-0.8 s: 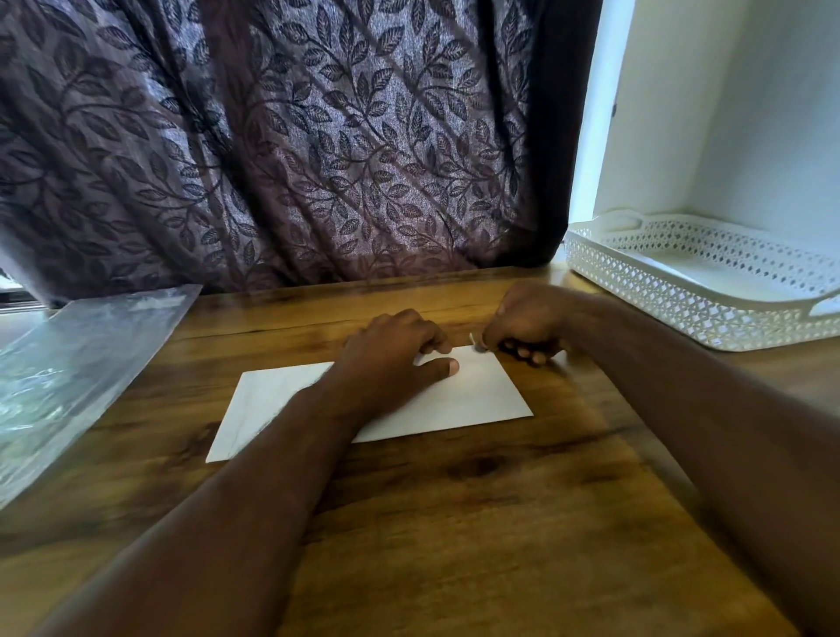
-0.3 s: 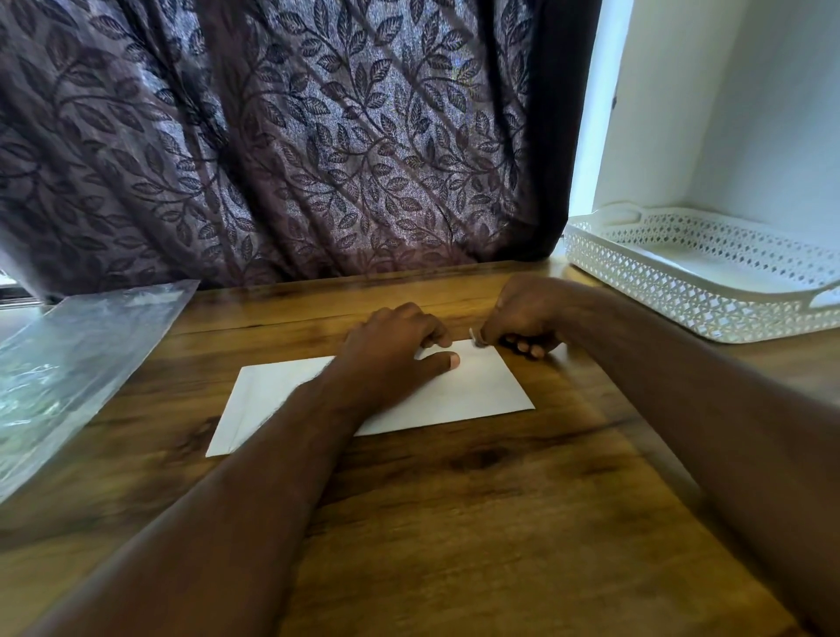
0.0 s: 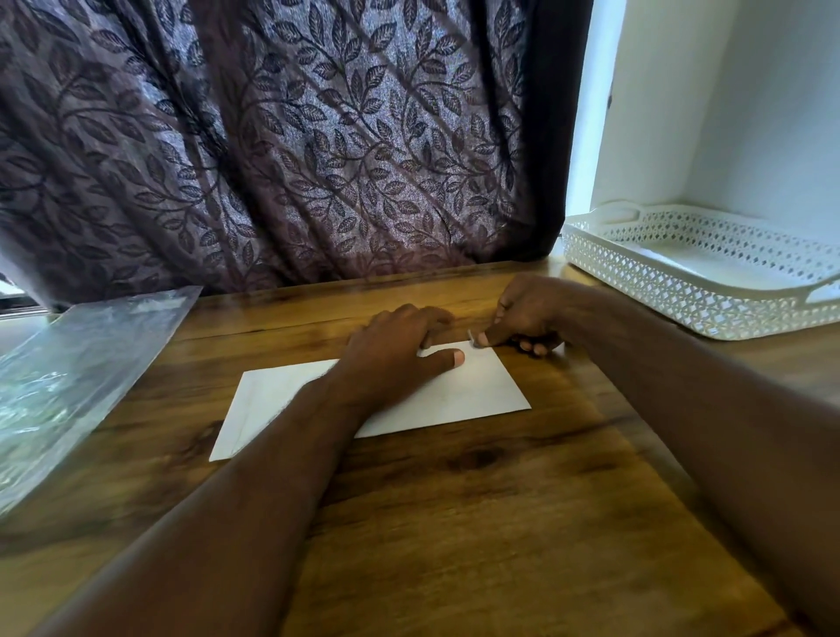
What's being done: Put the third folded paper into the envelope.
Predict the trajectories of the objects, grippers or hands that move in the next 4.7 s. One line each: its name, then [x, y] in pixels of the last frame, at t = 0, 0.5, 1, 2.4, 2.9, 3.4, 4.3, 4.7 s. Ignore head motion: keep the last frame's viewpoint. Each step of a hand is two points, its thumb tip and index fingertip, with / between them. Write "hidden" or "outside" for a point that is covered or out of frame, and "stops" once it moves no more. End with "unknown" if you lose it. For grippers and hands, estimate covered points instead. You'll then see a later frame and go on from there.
white envelope: [370, 395] [367, 396] [367, 396] [367, 398] [369, 393] [364, 396] [361, 386] [427, 327]
small piece of tape: [475, 339] [475, 343] [476, 343] [478, 348] [473, 347] [474, 343] [464, 319] [516, 274]
left hand: [461, 351]/[453, 316] [474, 356]/[475, 334] [463, 362]/[471, 349] [462, 359]/[468, 342] [464, 350]/[436, 346] [475, 358]/[438, 341] [448, 315]/[437, 323] [325, 282]/[295, 267]
right hand: [471, 344]/[501, 338] [480, 339]/[500, 338] [483, 339]/[501, 337] [491, 345]/[493, 337] [485, 350]/[477, 335] [468, 368]/[473, 333] [469, 315]/[479, 324] [526, 275]/[521, 283]

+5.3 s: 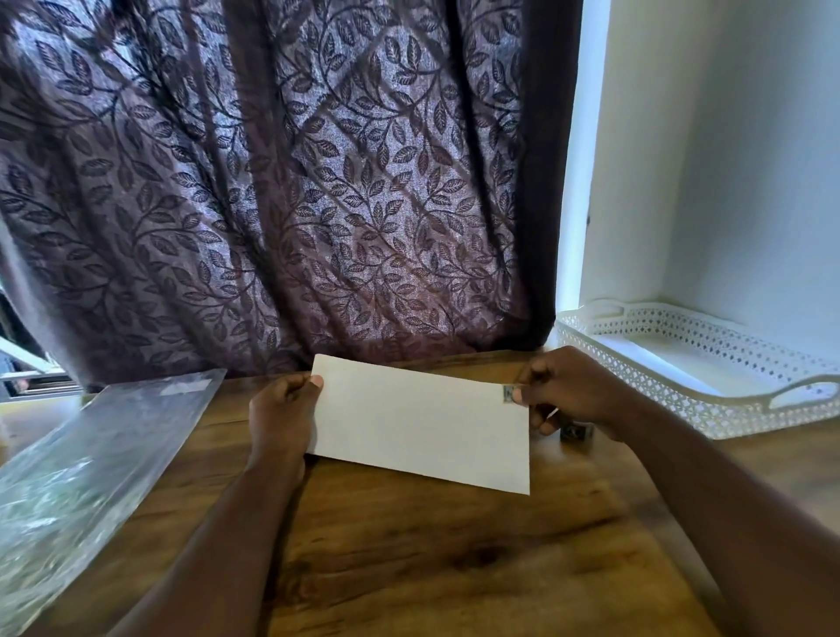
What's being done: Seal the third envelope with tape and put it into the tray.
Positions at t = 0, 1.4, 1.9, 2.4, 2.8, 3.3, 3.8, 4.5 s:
white envelope: [420, 423] [678, 367] [670, 367] stops
small piece of tape: [509, 393] [738, 395] hidden hidden hidden hidden hidden hidden
brown and gold pen: [615, 409] [615, 409] [615, 409] [615, 409] [644, 432] [685, 465] [791, 447] [782, 438]
small tape roll: [575, 431] [575, 431] [579, 425] [583, 420] [554, 398] [640, 396] [709, 450] [717, 454]
left hand: [315, 378]/[321, 381] [679, 421]/[681, 390] [599, 408]/[597, 377] [600, 429]/[567, 399] [576, 401]/[553, 394] [660, 400]/[632, 375] [732, 472]/[711, 429] [736, 476]/[720, 431]
right hand: [517, 397]/[521, 403] [754, 352]/[763, 353] [743, 366]/[730, 361] [605, 400]/[596, 383] [607, 411]/[604, 415] [698, 467]/[691, 465] [811, 452]/[795, 447] [800, 430]/[796, 432]

